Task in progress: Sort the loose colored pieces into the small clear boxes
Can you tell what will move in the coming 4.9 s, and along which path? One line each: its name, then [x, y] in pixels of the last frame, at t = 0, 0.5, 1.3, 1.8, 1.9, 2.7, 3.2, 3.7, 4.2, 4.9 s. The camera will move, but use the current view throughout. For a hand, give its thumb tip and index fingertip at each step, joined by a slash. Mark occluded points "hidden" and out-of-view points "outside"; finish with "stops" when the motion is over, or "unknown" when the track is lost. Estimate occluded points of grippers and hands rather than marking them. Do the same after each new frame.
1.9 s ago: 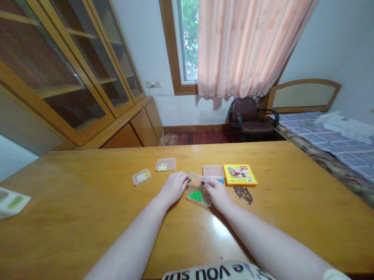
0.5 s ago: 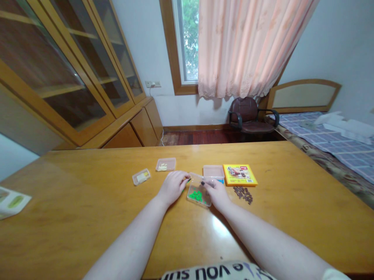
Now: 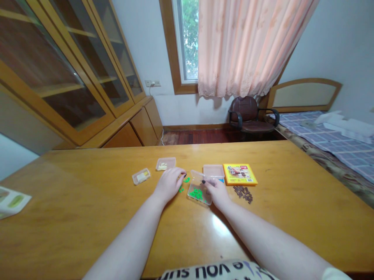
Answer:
left hand: [184, 176]/[186, 175] [187, 185]/[189, 184] [187, 183]/[187, 184] [184, 177]/[186, 177] [185, 179]/[188, 179] [190, 190]/[191, 177] [191, 188]/[195, 180] [189, 185]/[190, 184] stops

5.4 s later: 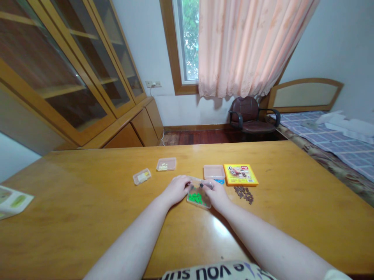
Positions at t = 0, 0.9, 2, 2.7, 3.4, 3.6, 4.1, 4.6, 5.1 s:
left hand: [192, 186]/[193, 186] [191, 186]/[192, 187] [191, 186]/[193, 187] [191, 186]/[193, 187] [191, 185]/[191, 187] [190, 184]/[191, 185] [189, 188]/[192, 185] [188, 184]/[188, 184] [186, 177]/[187, 177]

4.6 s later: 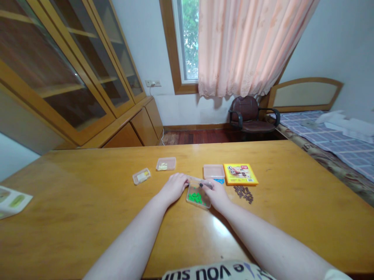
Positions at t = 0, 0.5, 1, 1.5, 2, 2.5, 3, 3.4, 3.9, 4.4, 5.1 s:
clear hinged plastic box with green pieces: [199, 194] [198, 194] [200, 193] [207, 179] [206, 181] [203, 184] [210, 178] [215, 173] [215, 173] [213, 174] [206, 179]
left hand: [188, 184]/[188, 184] [185, 176]/[187, 176] [186, 176]/[188, 177] [194, 189]/[197, 185] [189, 184]/[189, 184] [188, 179]/[190, 179] [180, 174]/[183, 171] [203, 200]/[208, 192] [199, 194]/[202, 180] [187, 183]/[187, 179] [191, 185]/[190, 186]
right hand: [202, 185]/[200, 186] [202, 186]/[200, 187] [202, 184]/[201, 186] [213, 177]/[211, 178] [212, 177]/[211, 182] [208, 179]/[207, 182] unknown

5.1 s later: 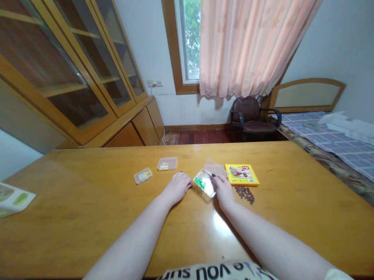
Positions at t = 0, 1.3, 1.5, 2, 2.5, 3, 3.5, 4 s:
clear hinged plastic box with green pieces: [207, 180] [204, 182] [205, 182] [204, 184] [203, 187] stops
left hand: [192, 185]/[191, 186] [187, 198]/[186, 196] [188, 203]/[187, 196] [187, 188]/[186, 190] [195, 187]/[198, 185] [185, 185]/[185, 181] [184, 182]/[183, 183] [178, 172]/[179, 172]
right hand: [213, 177]/[211, 178] [211, 177]/[209, 181] [211, 177]/[209, 181] [210, 178]/[209, 182] [207, 181]/[206, 183] stops

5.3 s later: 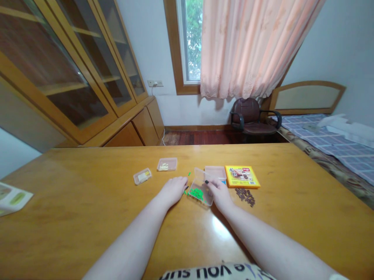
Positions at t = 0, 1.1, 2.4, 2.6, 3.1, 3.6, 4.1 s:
left hand: [187, 187]/[186, 187] [194, 187]/[195, 187] [186, 180]/[185, 181] [194, 185]/[193, 185] [188, 189]/[184, 185] [184, 195]/[184, 194] [183, 190]/[184, 193]

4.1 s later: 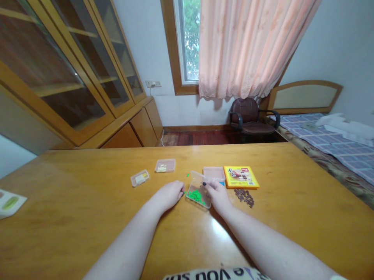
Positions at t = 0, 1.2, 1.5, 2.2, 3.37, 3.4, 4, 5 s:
left hand: [181, 192]/[182, 195] [189, 184]/[191, 184] [190, 185]/[189, 184] [180, 199]/[180, 195] [182, 194]/[179, 195] [182, 195]/[179, 195] [183, 204]/[180, 196] [180, 194]/[180, 195]

